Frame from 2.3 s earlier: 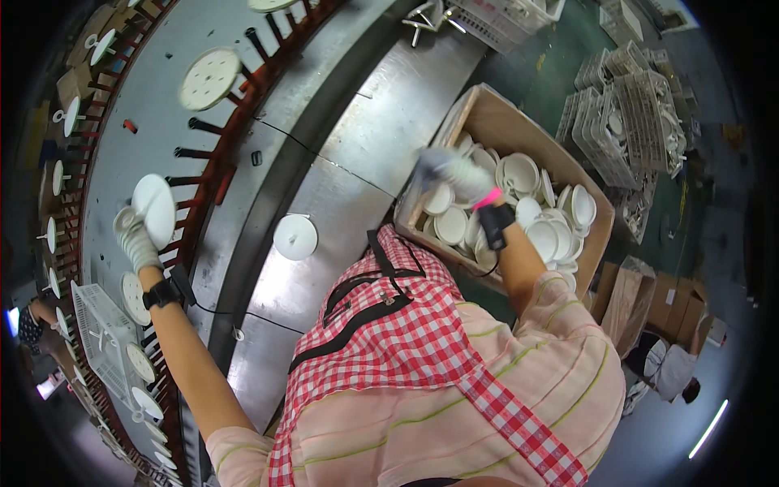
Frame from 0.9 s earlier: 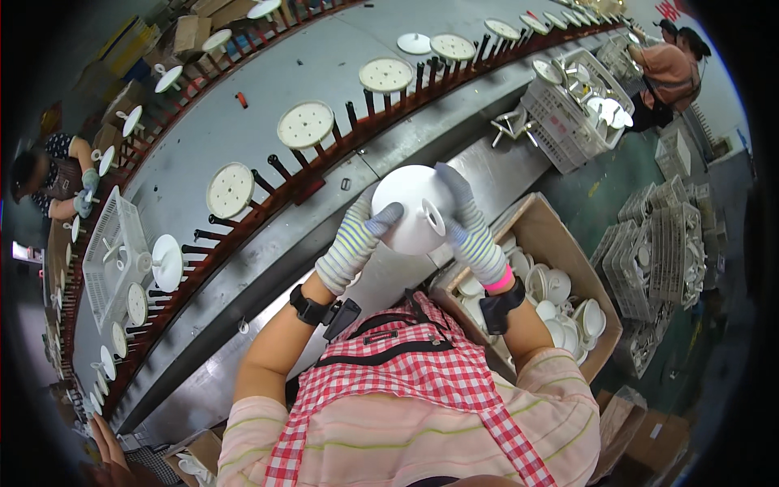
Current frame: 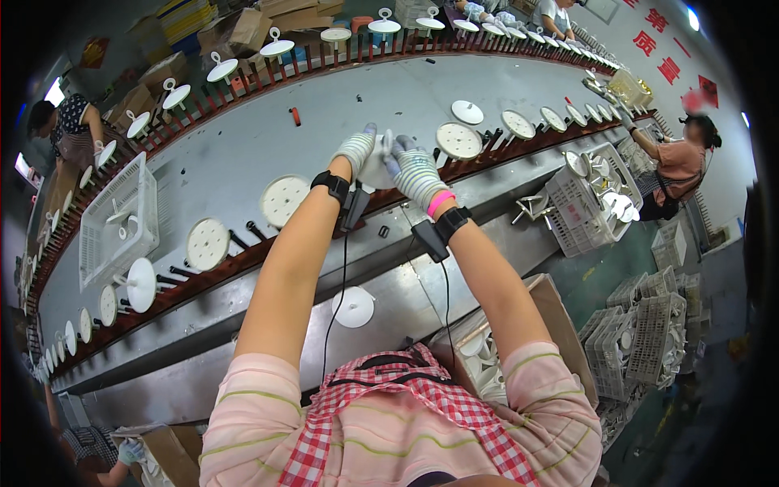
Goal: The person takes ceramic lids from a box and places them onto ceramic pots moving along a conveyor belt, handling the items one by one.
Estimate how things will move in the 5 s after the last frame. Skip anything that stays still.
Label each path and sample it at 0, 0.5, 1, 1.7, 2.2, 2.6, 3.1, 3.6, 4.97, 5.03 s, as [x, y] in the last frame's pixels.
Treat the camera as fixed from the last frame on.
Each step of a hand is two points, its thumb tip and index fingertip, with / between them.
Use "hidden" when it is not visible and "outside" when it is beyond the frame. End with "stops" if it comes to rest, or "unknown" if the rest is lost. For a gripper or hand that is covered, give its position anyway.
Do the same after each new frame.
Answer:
white lid with ring handle: [380, 164] [356, 165] [288, 165] [120, 339] stops
white lid with ring handle: hidden hidden hidden [545, 338] [434, 266] [446, 139] [391, 156] [348, 180] [234, 218] [229, 218]
left hand: [375, 126]/[365, 140] [329, 156]/[323, 151] [243, 160]/[234, 152] [399, 279]/[397, 258] [407, 255]/[425, 218] [402, 215]/[396, 184] [397, 124]/[387, 127] [353, 149]/[346, 148] [217, 220]/[204, 210] [193, 209]/[195, 215]
right hand: [389, 155]/[396, 135] [341, 139]/[348, 143] [524, 330]/[528, 324] [564, 332]/[566, 330] [442, 246]/[434, 231] [445, 127]/[457, 117] [403, 137]/[400, 124] [358, 144]/[365, 140] [513, 380]/[515, 380] [524, 372]/[525, 371]

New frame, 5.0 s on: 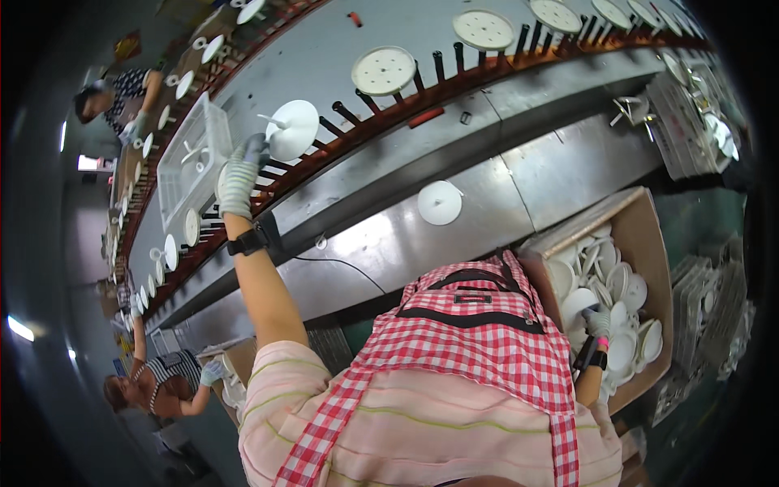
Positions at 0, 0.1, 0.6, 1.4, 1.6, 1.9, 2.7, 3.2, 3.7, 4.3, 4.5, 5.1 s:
white lid with ring handle: [292, 129] [287, 130] [260, 177] [214, 191] [214, 191] [214, 191] [214, 191] [214, 191] [214, 191] hidden hidden hidden
white lid with ring handle: [579, 307] [591, 298] [570, 153] [423, 31] [420, 44] [408, 51] [319, 87] [195, 191] stops
white lid with ring handle: hidden hidden hidden hidden hidden hidden hidden [632, 262] [548, 24] [414, 31] [432, 35] [381, 65]
left hand: [272, 134]/[261, 128] [247, 130]/[253, 135] [244, 164]/[235, 151] [433, 24]/[423, 21] [428, 38]/[423, 38] [380, 43]/[397, 46] [281, 100]/[272, 108] [298, 142]/[268, 145] [318, 155]/[310, 143] [420, 19]/[423, 34] [427, 24]/[417, 38] [335, 72]/[336, 71]
right hand: [582, 306]/[585, 305] [595, 299]/[596, 298] [606, 151]/[607, 137] [450, 16]/[449, 12] [431, 32]/[430, 23] [392, 52]/[392, 42] [616, 276]/[628, 277] [646, 257]/[648, 256] [538, 4]/[540, 2] [427, 54]/[416, 36] [434, 33]/[433, 32] [377, 90]/[380, 69]

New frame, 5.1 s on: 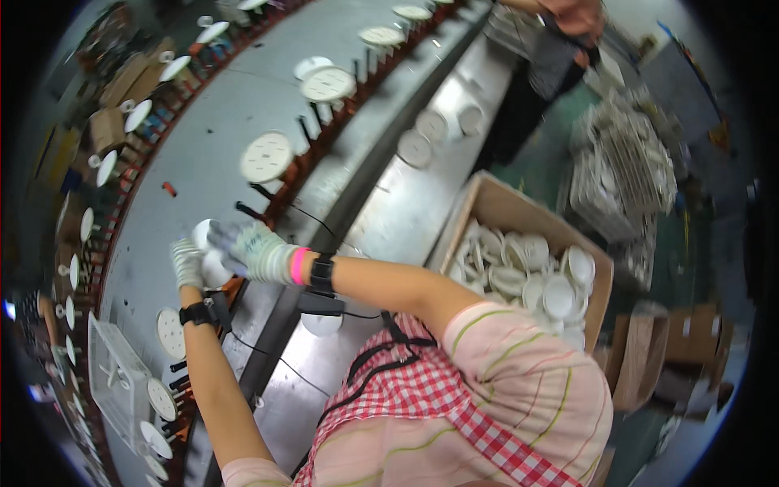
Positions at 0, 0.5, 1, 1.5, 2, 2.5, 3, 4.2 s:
white lid with ring handle: [213, 250] [203, 276] [161, 426] stops
white lid with ring handle: hidden hidden [537, 234] [394, 229] [386, 244] [288, 280] [227, 243] [197, 329]
white lid with ring handle: hidden hidden hidden [371, 236] [342, 296] [333, 299] [333, 299] [333, 283]
left hand: [191, 244]/[191, 242] [205, 291]/[176, 297] [347, 282]/[345, 267] [368, 231]/[358, 220] [331, 291]/[328, 288] [286, 265]/[298, 243] [199, 203]/[219, 210] [179, 342]/[179, 344]
right hand: [228, 259]/[219, 236] [545, 255]/[562, 250] [541, 243]/[551, 233] [407, 221]/[409, 211] [401, 219]/[397, 213] [321, 255]/[304, 227] [230, 221]/[222, 202] [335, 259]/[339, 256]

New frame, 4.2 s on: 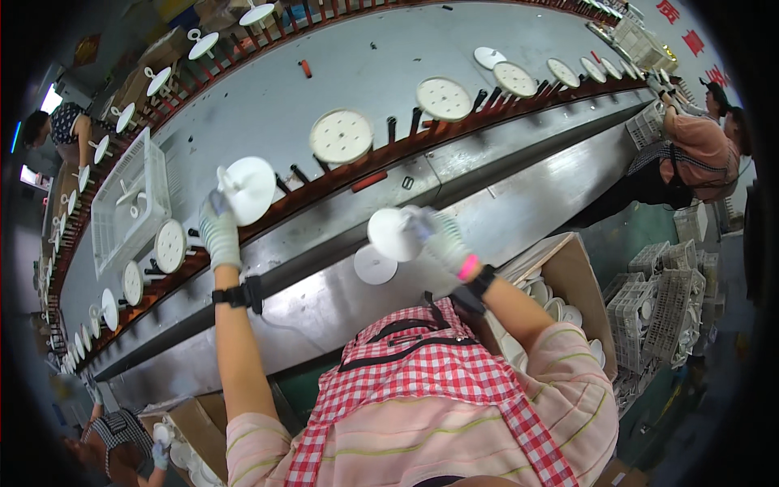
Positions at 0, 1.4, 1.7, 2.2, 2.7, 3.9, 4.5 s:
white lid with ring handle: [247, 190] [136, 260] stops
white lid with ring handle: [394, 234] [353, 120] [327, 120] [153, 248] stops
white lid with ring handle: hidden hidden hidden hidden hidden [446, 263] [419, 109]
white lid with ring handle: hidden hidden hidden hidden hidden [371, 259] [357, 251]
left hand: [220, 190]/[216, 192] [373, 98]/[363, 91] [306, 109]/[302, 106] [351, 224]/[348, 202] [354, 250]/[357, 241] [362, 251]/[359, 240] [372, 246]/[373, 235]
right hand: [411, 216]/[413, 217] [367, 88]/[378, 84] [340, 122]/[348, 115] [544, 309]/[557, 309] [542, 321]/[553, 324] [460, 254]/[462, 256] [426, 74]/[433, 67]

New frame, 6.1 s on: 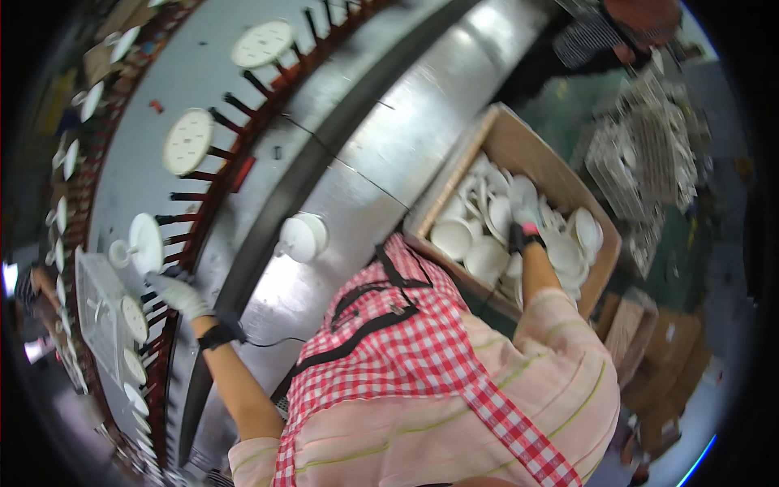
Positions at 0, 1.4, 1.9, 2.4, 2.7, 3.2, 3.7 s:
white lid with ring handle: [145, 243] [145, 380] stops
white lid with ring handle: hidden [214, 115] [219, 144] [183, 181] [151, 446] stops
white lid with ring handle: hidden hidden hidden hidden hidden [424, 196] [306, 27]
left hand: [148, 271]/[169, 264] [238, 70]/[238, 75] [207, 116]/[210, 118] [171, 180]/[166, 174] [289, 230]/[275, 225] [406, 208]/[410, 170] [319, 174]/[289, 140]
right hand: [514, 197]/[523, 195] [219, 78]/[204, 64] [214, 122]/[215, 111] [444, 154]/[451, 172] [469, 229]/[474, 220] [454, 203]/[447, 173] [340, 5]/outside

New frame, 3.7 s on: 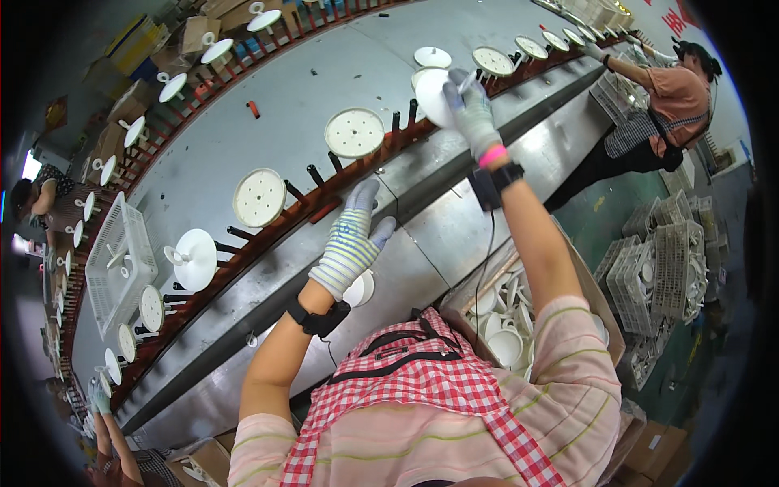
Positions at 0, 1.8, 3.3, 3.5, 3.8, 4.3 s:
white lid with ring handle: [438, 97] [170, 302] stops
white lid with ring handle: hidden hidden [401, 100] [390, 107] [378, 122] [332, 163]
left hand: [389, 219]/[375, 180] [344, 212]/[333, 193] [300, 116]/[296, 109] [241, 86]/[220, 85] [363, 73]/[352, 86] [335, 124]/[318, 125]
right hand: [447, 83]/[453, 71] [510, 321]/[513, 321] [412, 81]/[421, 74] [397, 88]/[405, 80] [388, 105]/[396, 94] [325, 123]/[333, 116]

